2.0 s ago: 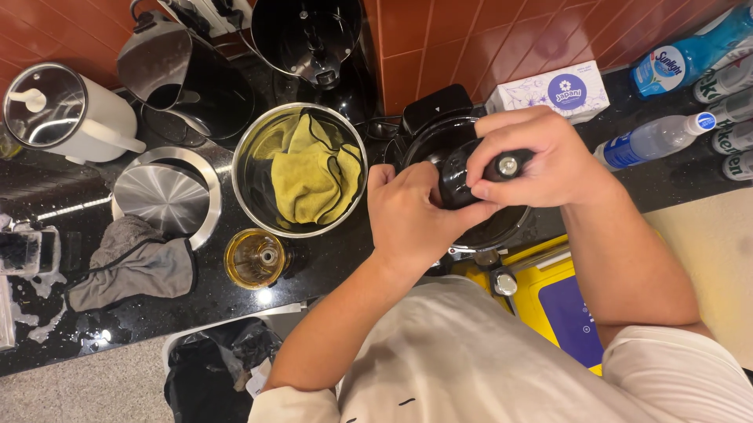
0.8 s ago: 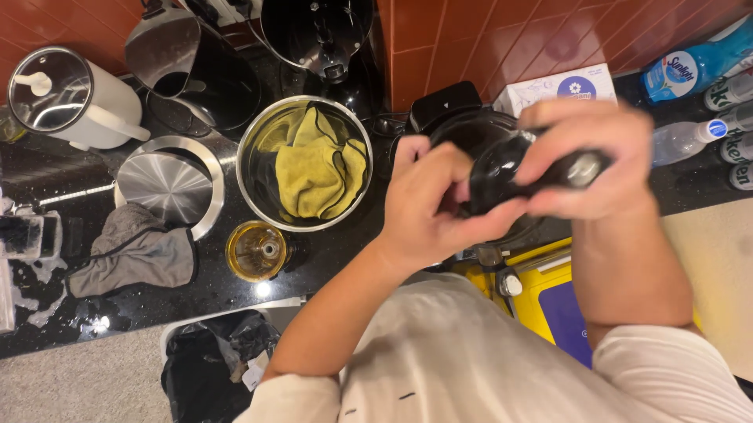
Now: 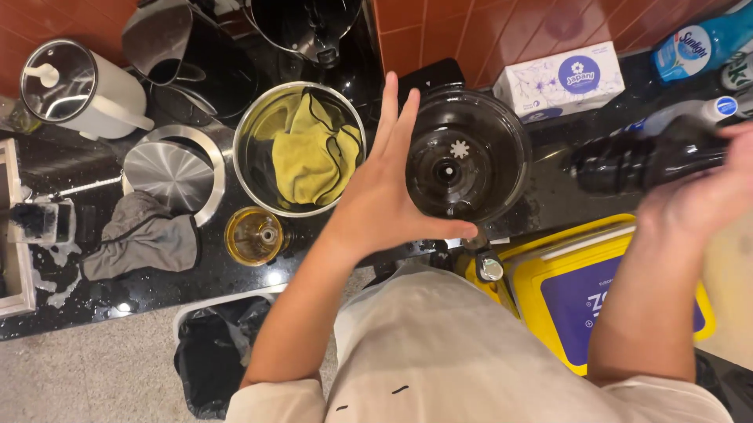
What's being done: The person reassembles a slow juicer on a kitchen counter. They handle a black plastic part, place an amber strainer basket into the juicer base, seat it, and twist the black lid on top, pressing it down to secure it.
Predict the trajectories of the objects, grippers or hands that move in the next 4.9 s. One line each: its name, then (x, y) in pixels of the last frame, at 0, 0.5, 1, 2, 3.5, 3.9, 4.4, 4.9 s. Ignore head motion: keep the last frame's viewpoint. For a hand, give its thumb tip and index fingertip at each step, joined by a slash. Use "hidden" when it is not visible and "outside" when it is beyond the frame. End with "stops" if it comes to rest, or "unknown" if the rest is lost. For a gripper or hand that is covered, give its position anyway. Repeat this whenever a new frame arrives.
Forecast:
black juicer auger: (647, 159) (552, 178) (551, 154) hidden (575, 195) (489, 155) (472, 155) (445, 144)
amber strainer basket: (254, 236) (254, 236) (254, 236) (272, 242) (460, 184) (476, 175) (470, 161) (450, 158)
left hand: (472, 237)/(405, 85) (452, 250)/(362, 140) (453, 235)/(402, 182) (313, 249)/(230, 229) (464, 241)/(460, 129) (476, 215)/(445, 125) (489, 198)/(445, 107) (468, 198)/(425, 96)
right hand: (751, 151)/(725, 144) (602, 164)/(595, 168) (566, 167)/(566, 171) (517, 192)/(536, 113) (678, 245)/(677, 155) (564, 185)/(527, 121) (517, 173)/(532, 118) (467, 161)/(451, 102)

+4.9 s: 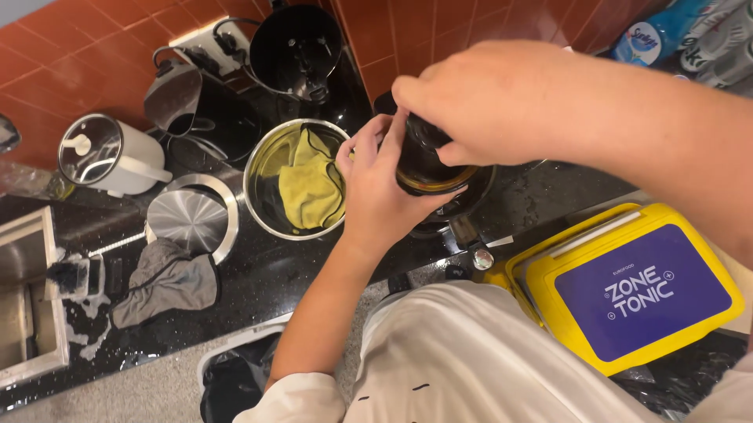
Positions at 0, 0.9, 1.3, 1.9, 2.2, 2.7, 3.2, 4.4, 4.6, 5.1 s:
black juicer auger: (426, 143) (429, 161) (437, 163) (450, 170) (437, 172) (422, 168) (444, 170) (454, 171) (466, 171) (487, 168)
amber strainer basket: (433, 155) (435, 168) (440, 176) (442, 176) (442, 203) (441, 188) (441, 188) (441, 188) (441, 188) (461, 181)
left hand: (457, 192)/(404, 106) (444, 216)/(416, 128) (440, 203)/(425, 140) (452, 207)/(437, 125) (454, 200)/(446, 159) (450, 203)/(454, 160) (450, 242)/(440, 133) (447, 241)/(442, 159) (451, 229)/(446, 140) (450, 234)/(455, 143)
right hand: (447, 156)/(427, 107) (459, 179)/(450, 135) (436, 171)/(451, 136) (438, 158)/(456, 113) (409, 153)/(433, 182) (431, 125)/(443, 172) (460, 100)/(460, 143) (428, 146)/(455, 170) (436, 153)/(463, 164) (474, 245)/(471, 135)

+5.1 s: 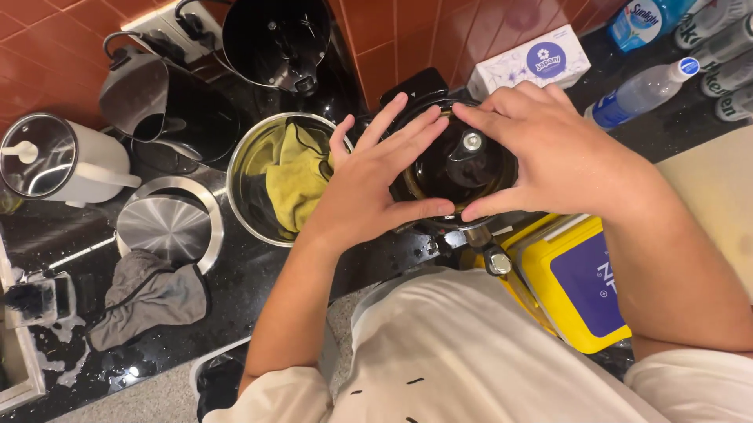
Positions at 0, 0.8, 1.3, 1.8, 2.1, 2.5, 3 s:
black juicer auger: (465, 156) (465, 156) (465, 156) (474, 139) (474, 145) (484, 148) (486, 142)
amber strainer basket: (456, 165) (480, 154) (486, 144) (466, 157) (470, 162) (479, 165) (481, 168)
left hand: (451, 219)/(442, 125) (466, 212)/(446, 103) (473, 207)/(444, 104) (482, 210)/(450, 110) (478, 213)/(453, 118) (483, 215)/(456, 115) (491, 209)/(459, 104)
right hand: (475, 226)/(456, 113) (486, 199)/(493, 122) (499, 202)/(503, 114) (454, 148)/(470, 137) (464, 158)/(474, 150) (478, 172)/(497, 154) (448, 142)/(485, 129)

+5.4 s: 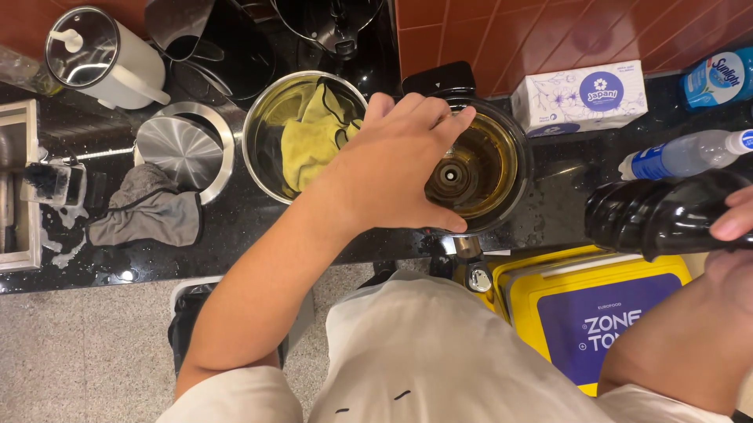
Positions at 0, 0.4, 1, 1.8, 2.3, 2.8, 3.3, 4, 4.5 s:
black juicer auger: (671, 215) (623, 204) (608, 228) (551, 99) (463, 102) (455, 108) (434, 99) (424, 104) (469, 101)
amber strainer basket: (465, 170) (464, 164) (470, 158) (436, 117) stops
left hand: (454, 234)/(469, 111) (448, 226)/(472, 102) (480, 170)/(490, 92) (461, 182)/(466, 38) (456, 176)/(450, 33) (445, 176)/(449, 52) (455, 161)/(449, 71) (456, 143)/(449, 88) (394, 166)/(373, 132)
right hand: outside/(730, 247) (697, 191)/(692, 223) (650, 202)/(655, 229) (664, 47)/(673, 83) (444, 89)/(474, 97) (445, 73)/(471, 95) (429, 50)/(459, 69) outside/(445, 68) (620, 24)/(573, 52)

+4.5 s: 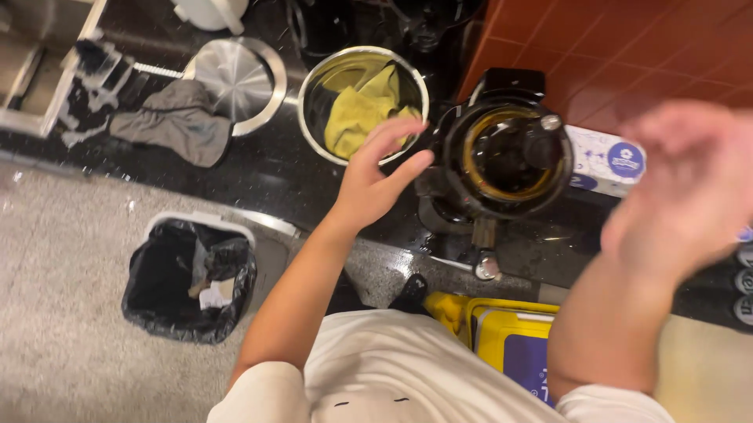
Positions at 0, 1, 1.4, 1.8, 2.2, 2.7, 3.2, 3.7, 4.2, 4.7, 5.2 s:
left hand: (427, 167)/(424, 131) (225, 394)/(241, 377) (113, 368)/(135, 351) outside/(95, 420) outside outside outside outside outside outside outside
right hand: (669, 149)/(623, 152) (268, 399)/(269, 387) (197, 350)/(204, 337) (63, 360)/(75, 344) (66, 267)/(80, 257) outside/(1, 131) outside outside outside outside outside

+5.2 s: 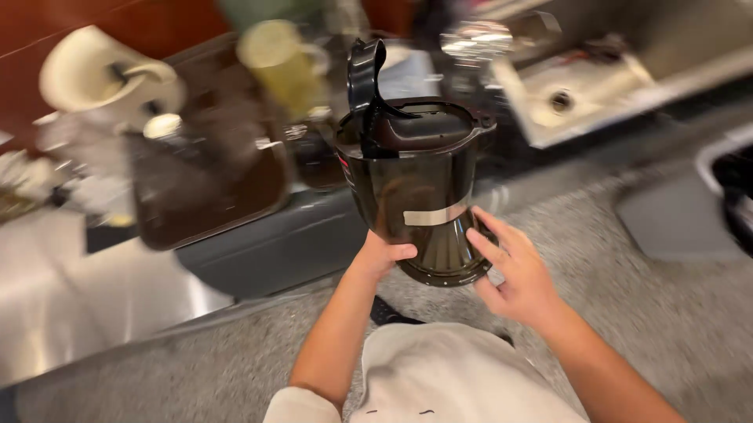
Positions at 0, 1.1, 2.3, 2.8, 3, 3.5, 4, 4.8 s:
dark translucent juicer hopper lid: (414, 179) outside outside outside outside outside outside outside
left hand: (411, 251)/(410, 199) outside outside outside outside outside outside outside
right hand: (481, 271)/(473, 232) outside outside outside outside outside outside outside

